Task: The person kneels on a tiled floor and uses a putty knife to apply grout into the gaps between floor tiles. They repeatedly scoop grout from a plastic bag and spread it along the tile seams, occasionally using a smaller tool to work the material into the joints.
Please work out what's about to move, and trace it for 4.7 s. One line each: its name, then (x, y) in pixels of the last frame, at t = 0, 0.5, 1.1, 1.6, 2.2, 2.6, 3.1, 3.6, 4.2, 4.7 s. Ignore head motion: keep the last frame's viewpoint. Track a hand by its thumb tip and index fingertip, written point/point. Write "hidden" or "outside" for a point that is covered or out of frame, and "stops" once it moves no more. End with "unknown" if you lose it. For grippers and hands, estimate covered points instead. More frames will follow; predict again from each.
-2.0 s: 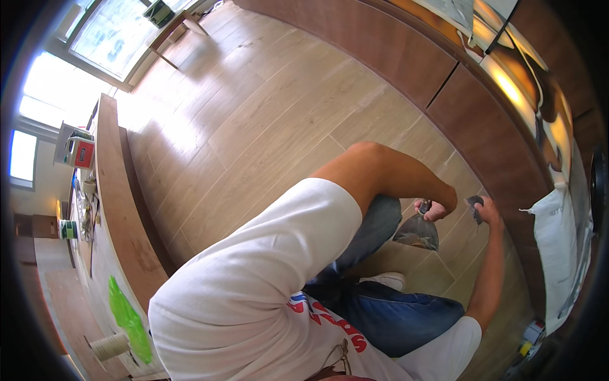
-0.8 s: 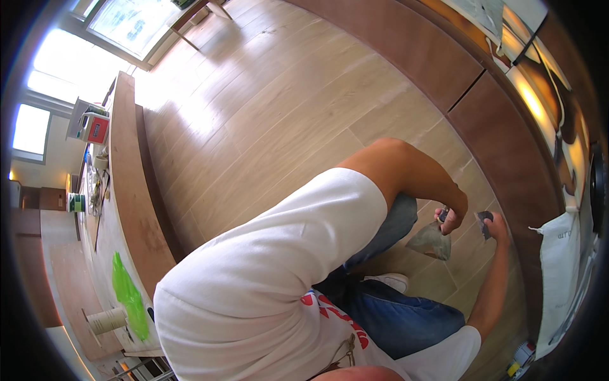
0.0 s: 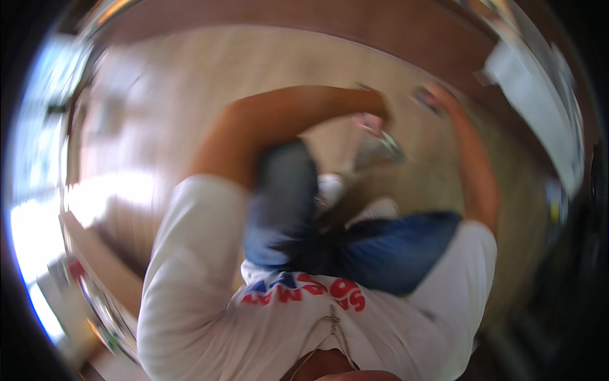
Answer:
wide metal putty knife: (377, 147) (353, 138) (347, 134) (361, 141) (356, 141) (356, 142) (357, 142) (356, 143) (349, 141) (348, 140)
small dark scraper: (424, 99) (396, 82) (392, 81) (405, 106) (397, 99) (401, 103) (400, 102) (400, 101) (389, 91) (381, 82)
left hand: (366, 131)/(357, 127) (357, 125)/(349, 121) (347, 120)/(339, 114) (361, 125)/(355, 121) (358, 127)/(350, 122) (357, 128)/(349, 123) (358, 126)/(350, 123) (359, 128)/(353, 125) (353, 127)/(344, 120) (352, 126)/(344, 120)
right hand: (419, 97)/(420, 94) (403, 82)/(397, 77) (392, 77)/(395, 75) (410, 110)/(408, 106) (403, 103)/(402, 100) (405, 107)/(405, 103) (403, 104)/(401, 99) (405, 104)/(401, 100) (397, 94)/(393, 90) (389, 82)/(386, 78)

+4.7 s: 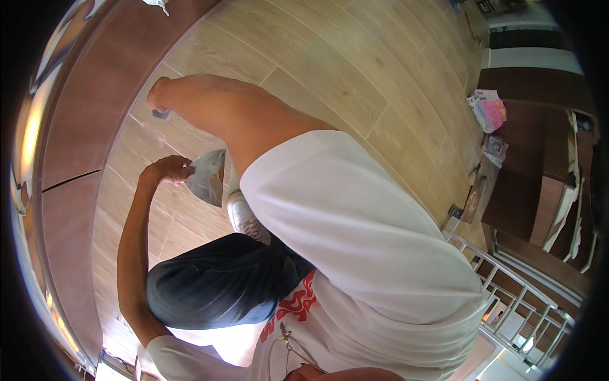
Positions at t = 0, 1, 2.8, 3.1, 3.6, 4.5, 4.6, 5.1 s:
wide metal putty knife: (207, 175) (193, 181) (216, 187) (207, 174) (203, 172) (238, 189) stops
small dark scraper: (161, 114) (149, 117) (270, 112) (250, 126) (208, 147) (209, 85) (209, 85) (216, 86)
left hand: (192, 171)/(187, 173) (188, 171)/(183, 174) (209, 205)/(216, 207) (200, 194)/(207, 200) (193, 187)/(190, 177) (226, 203)/(230, 197) stops
right hand: (163, 106)/(159, 105) (153, 113)/(152, 109) (271, 105)/(268, 105) (248, 126)/(245, 124) (219, 137)/(207, 149) (217, 77)/(209, 79) (220, 78)/(209, 82) (228, 78)/(215, 85)

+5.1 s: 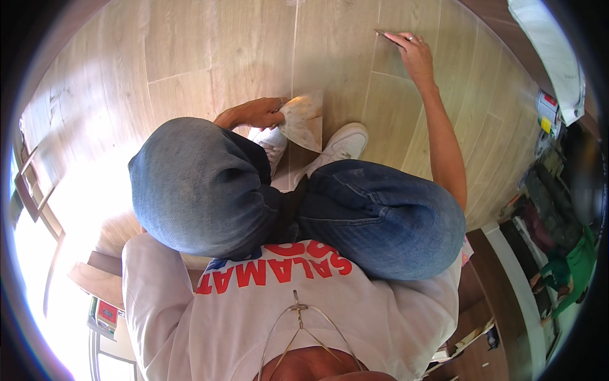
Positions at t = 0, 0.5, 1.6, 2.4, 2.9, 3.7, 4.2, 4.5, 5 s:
wide metal putty knife: (303, 119) (302, 121) (302, 121) (301, 122) (308, 102) (308, 84) (304, 86) (309, 114) (305, 117)
small dark scraper: (386, 36) (384, 41) (388, 65) (383, 43) (383, 71) (363, 89) (359, 100) (391, 53) (388, 57)
left hand: (280, 118)/(284, 116) (278, 120)/(283, 117) (279, 121)/(285, 118) (278, 121)/(283, 118) (286, 99)/(291, 91) (283, 80)/(289, 77) (275, 83)/(280, 77) (285, 102)/(286, 105) (283, 108)/(282, 113)
right hand: (401, 46)/(388, 35) (402, 54)/(387, 40) (400, 69)/(387, 59) (397, 58)/(383, 43) (386, 76)/(380, 66) (382, 101)/(356, 91) (370, 103)/(354, 99) (402, 61)/(391, 49) (404, 70)/(387, 55)

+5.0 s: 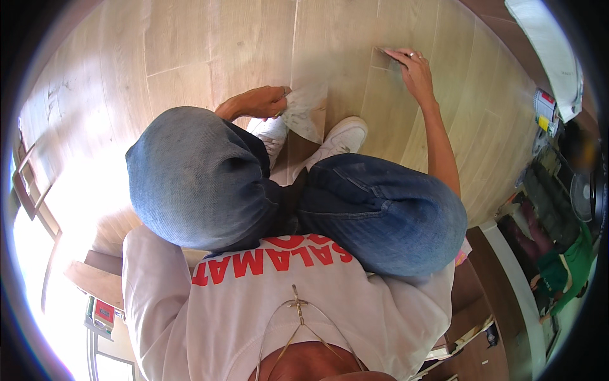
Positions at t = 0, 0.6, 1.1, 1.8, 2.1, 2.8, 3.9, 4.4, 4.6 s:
wide metal putty knife: (305, 110) (302, 116) (298, 117) (310, 100) (311, 78) (303, 84) (304, 71) (284, 17) (286, 7)
small dark scraper: (388, 53) (394, 20) (389, 25) (385, 47) (347, 80) (389, 12) (393, 44) (345, 29) (337, 23)
left hand: (284, 101)/(282, 106) (281, 107)/(279, 111) (277, 107)/(277, 112) (287, 92)/(289, 99) (285, 77)/(291, 84) (280, 79)/(284, 86) (273, 81)/(279, 71) (250, 25)/(261, 20) (250, 17)/(259, 14)
right hand: (404, 67)/(388, 51) (407, 30)/(397, 19) (403, 33)/(387, 21) (394, 58)/(386, 47) (356, 99)/(346, 88) (401, 22)/(389, 10) (396, 50)/(393, 37) (370, 37)/(340, 26) (365, 32)/(335, 22)

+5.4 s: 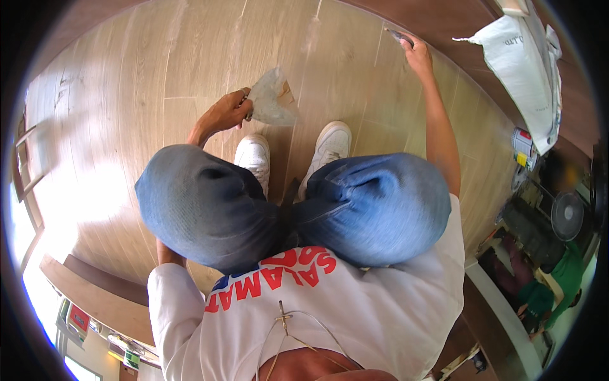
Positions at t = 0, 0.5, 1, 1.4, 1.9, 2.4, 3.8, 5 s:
wide metal putty knife: (271, 99) (269, 100) (274, 105) (275, 106) (274, 109) (276, 110) (278, 111) (277, 97)
small dark scraper: (398, 37) (394, 26) (395, 28) (394, 30) (396, 29) (398, 32) (391, 49) (310, 81)
left hand: (251, 99)/(252, 105) (249, 101)/(251, 108) (254, 104)/(254, 111) (255, 104)/(256, 111) (254, 107)/(256, 113) (257, 107)/(259, 113) (258, 109)/(259, 116) (253, 97)/(258, 97)
right hand: (401, 41)/(398, 34) (397, 32)/(394, 24) (397, 32)/(396, 25) (397, 35)/(395, 28) (399, 34)/(397, 28) (401, 36)/(401, 30) (394, 53)/(390, 45) (332, 82)/(306, 84)

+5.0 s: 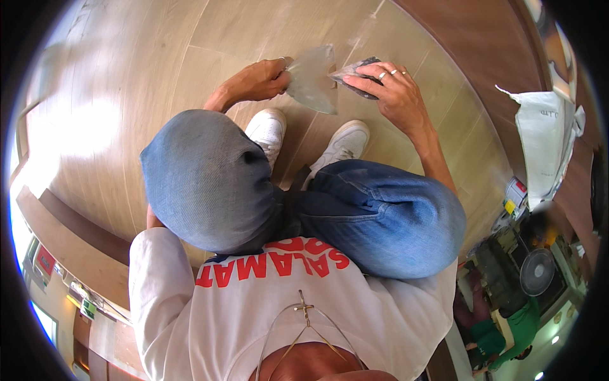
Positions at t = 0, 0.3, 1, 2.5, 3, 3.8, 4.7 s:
wide metal putty knife: (311, 79) (310, 82) (305, 85) (301, 89) (307, 89) (304, 87) (316, 76)
small dark scraper: (356, 77) (353, 85) (440, 66) (438, 52) (432, 71) (419, 76) (378, 89)
left hand: (288, 72)/(291, 73) (284, 75)/(287, 72) (282, 77)/(284, 80) (281, 81)/(282, 83) (288, 82)/(291, 86) (287, 81)/(290, 86) (292, 67)/(296, 69)
right hand: (377, 86)/(351, 79) (364, 92)/(343, 88) (442, 68)/(440, 60) (439, 59)/(438, 51) (435, 76)/(433, 68) (425, 83)/(423, 73) (389, 104)/(371, 91)

